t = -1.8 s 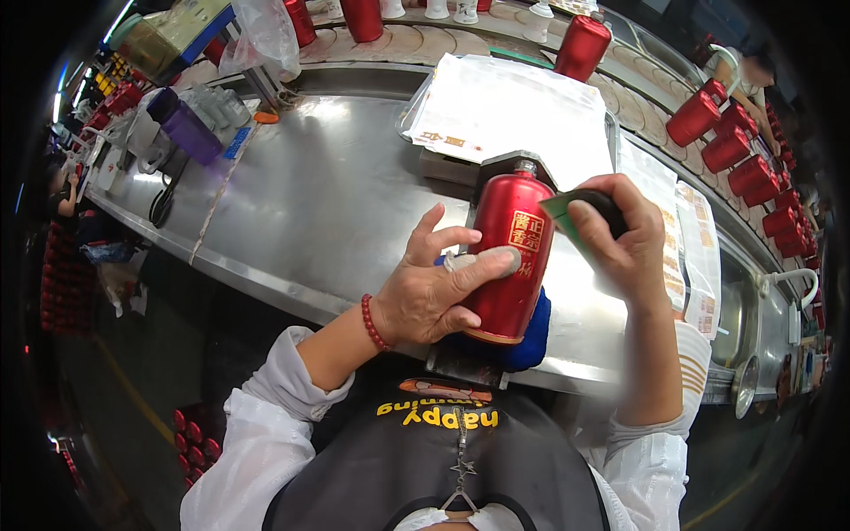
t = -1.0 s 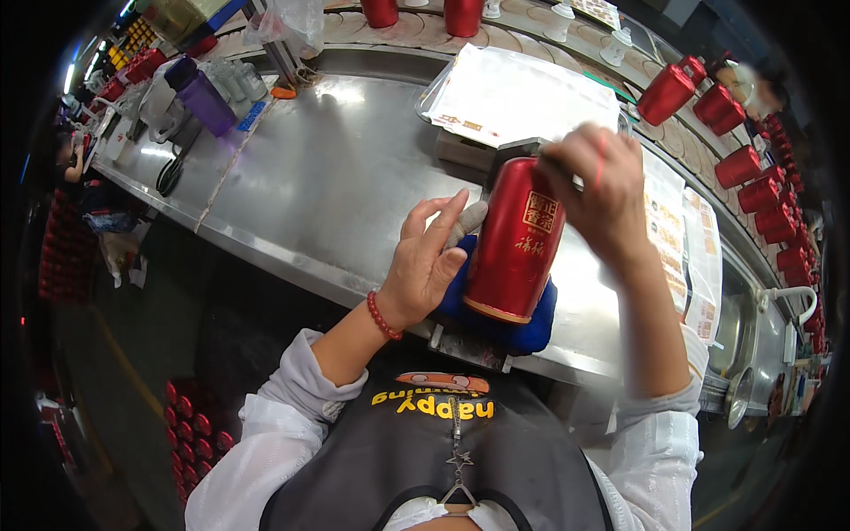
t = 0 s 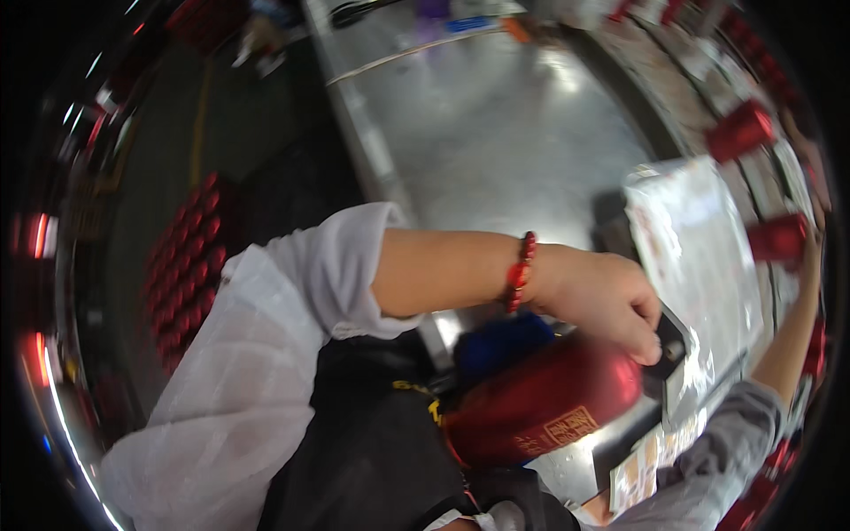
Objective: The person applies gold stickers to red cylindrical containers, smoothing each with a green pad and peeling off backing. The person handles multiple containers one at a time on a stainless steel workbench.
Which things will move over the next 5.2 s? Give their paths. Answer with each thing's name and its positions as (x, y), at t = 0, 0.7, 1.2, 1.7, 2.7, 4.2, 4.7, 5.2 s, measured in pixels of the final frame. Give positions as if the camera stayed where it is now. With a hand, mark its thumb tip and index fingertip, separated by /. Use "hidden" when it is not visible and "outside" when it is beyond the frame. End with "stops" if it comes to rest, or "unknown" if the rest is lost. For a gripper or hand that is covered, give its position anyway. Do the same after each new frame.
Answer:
red bottle: (547, 402) (207, 248) (231, 189) (233, 174) hidden hidden hidden hidden
red bottle: (778, 239) hidden hidden hidden outside (597, 402) (604, 395) (592, 389)
gold Chinese-character sticker: (655, 241) (655, 241) (655, 241) (655, 241) (655, 241) (655, 241) (660, 244) (720, 295)
left hand: (652, 365)/(630, 352) (186, 233)/(181, 228) (218, 176)/(214, 179) (226, 164)/(218, 172) (431, 293)/(471, 241) (600, 374)/(631, 327) (587, 364)/(615, 329) (588, 346)/(609, 314)
right hand: (796, 209)/(798, 215) (612, 341)/(632, 326) (662, 344)/(674, 338) (667, 351)/(677, 345) unknown

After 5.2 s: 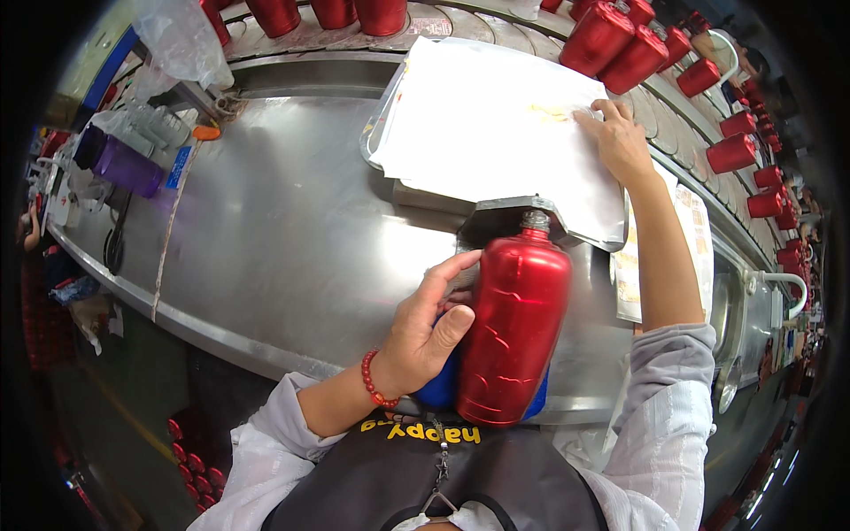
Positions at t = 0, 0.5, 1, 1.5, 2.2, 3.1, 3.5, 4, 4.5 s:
gold Chinese-character sticker: (555, 113) (593, 102) (652, 199) (580, 522) (544, 390) (541, 389) (544, 383) (546, 381) (539, 361)
left hand: (468, 313)/(471, 252) (466, 316)/(472, 257) (490, 430)/(463, 308) (495, 401)/(468, 311) (515, 342)/(475, 243) (517, 340)/(479, 241) (516, 342)/(473, 242) (516, 341)/(473, 243) (499, 314)/(472, 234)
right hand: (600, 130)/(579, 117) (601, 100)/(612, 110) (654, 152)/(664, 153) (591, 323)/(620, 308) (535, 279)/(563, 270) (531, 271)/(558, 264) (533, 277)/(562, 268) (536, 270)/(564, 264) (589, 249)/(587, 214)

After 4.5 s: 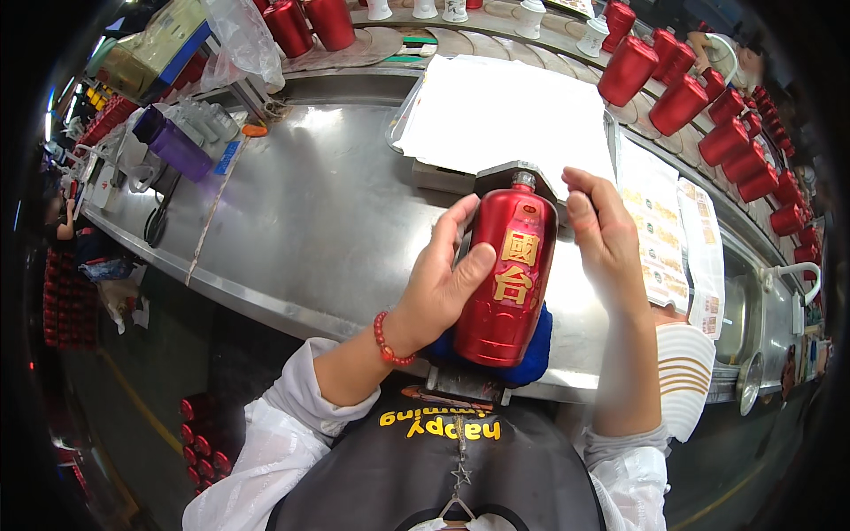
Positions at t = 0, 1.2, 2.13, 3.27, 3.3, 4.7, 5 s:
green squeegee pad: hidden hidden hidden (597, 266) (596, 266) (562, 282) (572, 295)
left hand: (491, 254)/(474, 201) (510, 192)/(519, 189) (506, 277)/(479, 200) (513, 284)/(544, 244) (512, 290)/(543, 250) (482, 361)/(516, 275) (488, 375)/(527, 327)
right hand: (567, 197)/(568, 177) (553, 222)/(551, 213) (542, 280)/(553, 229) (598, 245)/(600, 240) (598, 246)/(601, 240) (563, 266)/(566, 262) (575, 284)/(574, 280)

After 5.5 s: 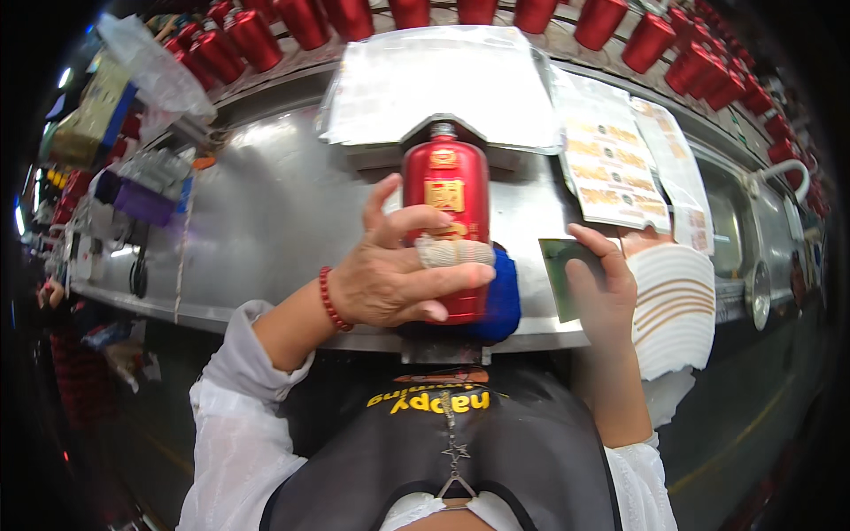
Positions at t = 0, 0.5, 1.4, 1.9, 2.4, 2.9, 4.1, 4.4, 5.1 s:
red bottle: (448, 226) (456, 225) (446, 229) (421, 248) (421, 248) (421, 248) (431, 247) (429, 248) (423, 249)
gold dragon band sticker with green emblem: (602, 131) (604, 136) (611, 136) (447, 309) (456, 280) stops
left hand: (451, 319)/(481, 271) (445, 235)/(471, 188) (462, 303)/(484, 263) (407, 316)/(401, 306) (423, 272)/(414, 277) (424, 268)/(411, 275) (443, 290)/(407, 228) (436, 290)/(406, 227) (446, 299)/(408, 228)
right hand: (569, 264)/(572, 231) (631, 142)/(643, 149) (635, 113)/(656, 109) (542, 274)/(578, 265) (528, 264)/(547, 270) (524, 262)/(543, 268) (480, 288)/(507, 222) stops

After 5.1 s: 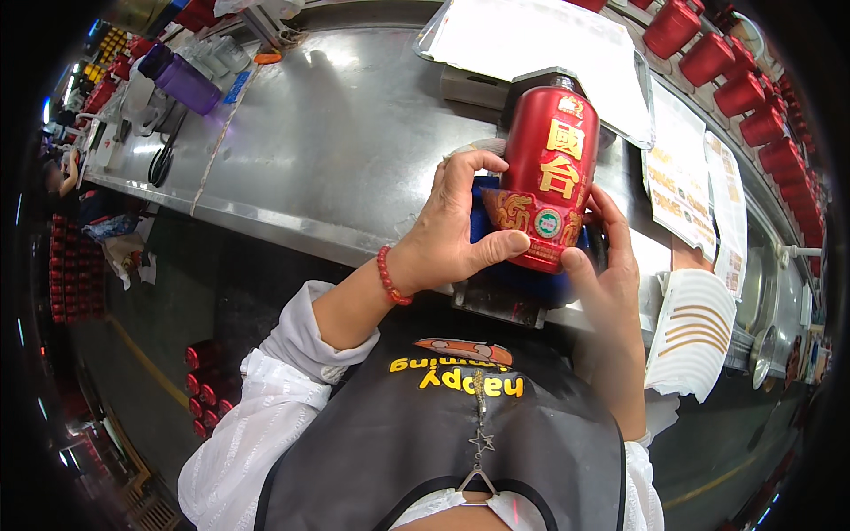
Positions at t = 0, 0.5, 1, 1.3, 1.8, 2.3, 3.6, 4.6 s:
green squeegee pad: hidden hidden (620, 261) (587, 280) (582, 277) (596, 276) (586, 263) (586, 268)
gold Chinese-character sticker: (562, 158) (561, 158) (560, 158) (557, 156) (562, 158) (555, 155) (579, 160) (593, 170)
left hand: (525, 245)/(498, 165) (519, 241)/(496, 166) (521, 243)/(495, 164) (517, 238)/(493, 154) (489, 262)/(490, 183) (509, 265)/(548, 270) (526, 273)/(545, 235) (512, 198)/(492, 200)
right hand: (558, 249)/(592, 188) (557, 249)/(591, 188) (610, 268)/(622, 227) (593, 267)/(599, 248) (587, 268)/(588, 248) (602, 267)/(600, 248) (589, 257)/(596, 230) (591, 257)/(596, 234)

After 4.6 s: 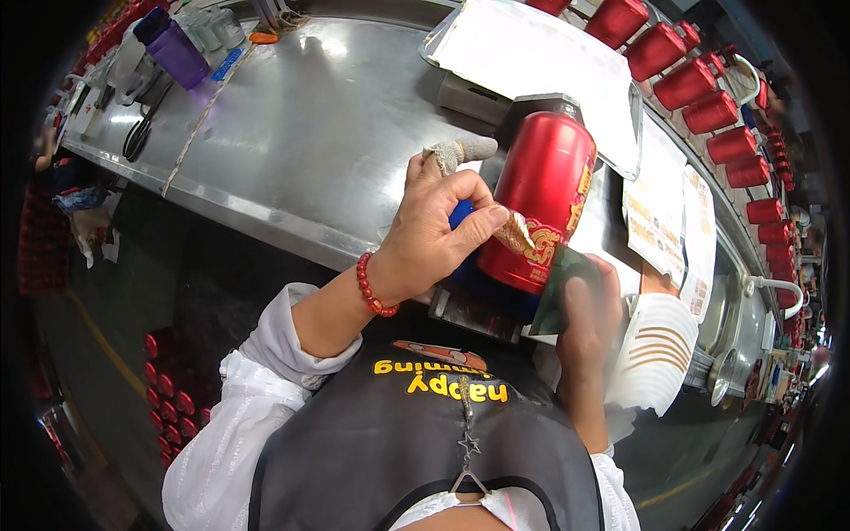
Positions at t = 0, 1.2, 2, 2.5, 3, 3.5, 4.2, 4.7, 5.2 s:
green squeegee pad: (564, 288) (562, 287) (586, 268) (601, 255) (600, 242) (595, 244) (592, 281) (551, 257) (580, 257)
gold Chinese-character sticker: (582, 196) (575, 193) (518, 169) (498, 163) (501, 163) (499, 163) (506, 166) (502, 163) (509, 168)
gold dragon band sticker with green emblem: (533, 240) (541, 247) (516, 238) (510, 234) (524, 238) (521, 237) (523, 236) (506, 231) (523, 234)
left hand: (505, 216)/(484, 216) (518, 281)/(543, 200) (510, 288)/(494, 180) (501, 285)/(478, 182) (506, 287)/(478, 184) (503, 285)/(475, 184) (505, 282)/(501, 200) (500, 277)/(496, 197) (495, 288)/(536, 254)
right hand: (571, 279)/(577, 257) (569, 278)/(577, 250) (564, 284)/(562, 242) (593, 265)/(612, 235) (602, 250)/(598, 232) (598, 250)/(589, 238) (590, 301)/(568, 263) (561, 238)/(572, 219) (584, 248)/(594, 237)

